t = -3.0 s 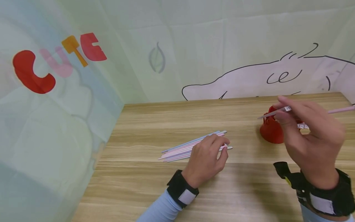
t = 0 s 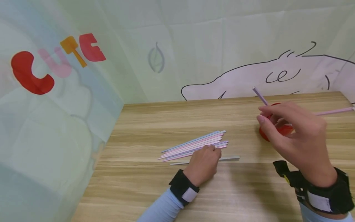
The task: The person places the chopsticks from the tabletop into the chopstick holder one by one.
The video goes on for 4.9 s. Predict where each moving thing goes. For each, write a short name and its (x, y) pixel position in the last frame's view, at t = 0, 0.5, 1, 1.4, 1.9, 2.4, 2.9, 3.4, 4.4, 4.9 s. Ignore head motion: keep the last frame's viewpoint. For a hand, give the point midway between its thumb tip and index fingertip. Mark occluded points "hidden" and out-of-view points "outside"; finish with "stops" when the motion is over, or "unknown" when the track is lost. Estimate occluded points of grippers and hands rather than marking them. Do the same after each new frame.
pale green chopstick: (205, 161) (213, 156) (219, 152) (225, 147) (228, 145) (229, 143) (238, 137) (261, 123) (288, 111) (287, 109)
left hand: (210, 156) (216, 151) (218, 147) (218, 145) (218, 144) (220, 144) (219, 145) (219, 146) (215, 147) (208, 151)
right hand: (252, 115) (244, 121) (239, 127) (233, 132) (233, 138) (234, 137) (245, 126) (266, 111) (288, 101) (286, 96)

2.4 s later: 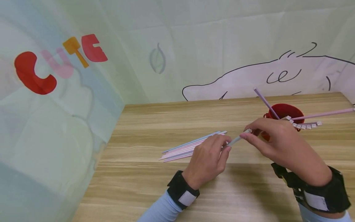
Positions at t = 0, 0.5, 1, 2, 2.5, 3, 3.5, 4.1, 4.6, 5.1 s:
pale green chopstick: (231, 143) (240, 137) (264, 122) (291, 110) (289, 107) (287, 110) (269, 107) stops
pink chopstick: hidden hidden hidden hidden (197, 154) (197, 155) (198, 159) (198, 161) (201, 162) (206, 159)
left hand: (222, 144) (221, 145) (221, 146) (216, 147) (209, 152) (210, 153) (206, 154) (207, 156) (211, 155) (215, 154)
right hand: (236, 137) (248, 125) (268, 110) (290, 100) (288, 95) (288, 93) (291, 96) (288, 99) (283, 100) (277, 102)

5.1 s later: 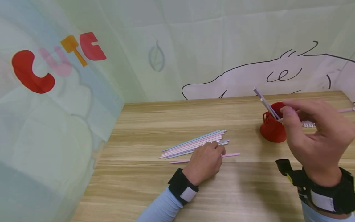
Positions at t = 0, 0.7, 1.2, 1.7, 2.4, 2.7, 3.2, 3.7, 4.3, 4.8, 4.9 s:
pink chopstick: (205, 158) (211, 155) (217, 153) (221, 149) (225, 146) (228, 143) (243, 129) (263, 117) (297, 111) (295, 112) (290, 112)
left hand: (214, 153) (220, 150) (222, 146) (221, 145) (221, 143) (222, 143) (221, 143) (220, 144) (220, 146) (218, 145) (217, 145)
right hand: (277, 103) (263, 110) (239, 126) (232, 133) (233, 139) (233, 136) (248, 122) (275, 107) (310, 102) (301, 98) (294, 97)

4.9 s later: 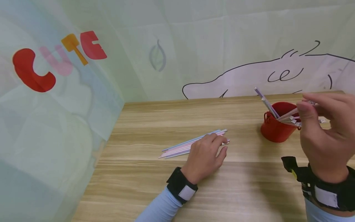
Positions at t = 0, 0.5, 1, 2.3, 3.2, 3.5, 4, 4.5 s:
pink chopstick: (295, 111) (274, 109) stops
pale green chopstick: hidden hidden (198, 149) (199, 161) (214, 155) (221, 151) (229, 143) (235, 141)
left hand: (218, 144) (215, 145) (206, 148) (204, 152) (217, 149) (220, 146) (221, 142) (224, 141)
right hand: (296, 96) (293, 97) (283, 101) (265, 111) (249, 123) (241, 125) (234, 137) (234, 137)

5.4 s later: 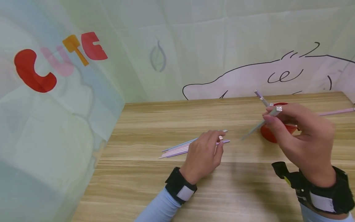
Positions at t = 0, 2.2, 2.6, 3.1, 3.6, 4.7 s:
pale green chopstick: (261, 125) hidden (327, 114) stops
purple chopstick: (197, 150) (200, 158) (202, 159) (209, 157) (217, 152) (229, 140)
left hand: (215, 138) (203, 152) (206, 152) (212, 152) (218, 148) (220, 141)

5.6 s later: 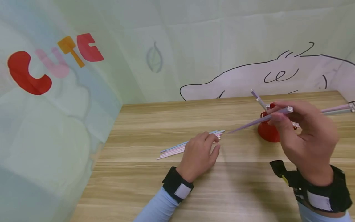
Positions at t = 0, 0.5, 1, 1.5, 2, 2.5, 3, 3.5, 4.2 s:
purple chopstick: (259, 121) (274, 117) (289, 111) (279, 115) (279, 115) hidden hidden hidden hidden
pale pink chopstick: (187, 150) (187, 150) (187, 150) (187, 150) (187, 150) (187, 151) (189, 157) (193, 159) (203, 159)
left hand: (210, 143) (206, 144) (204, 145) (202, 146) (200, 147) (198, 147) (200, 152) (205, 154) (213, 153)

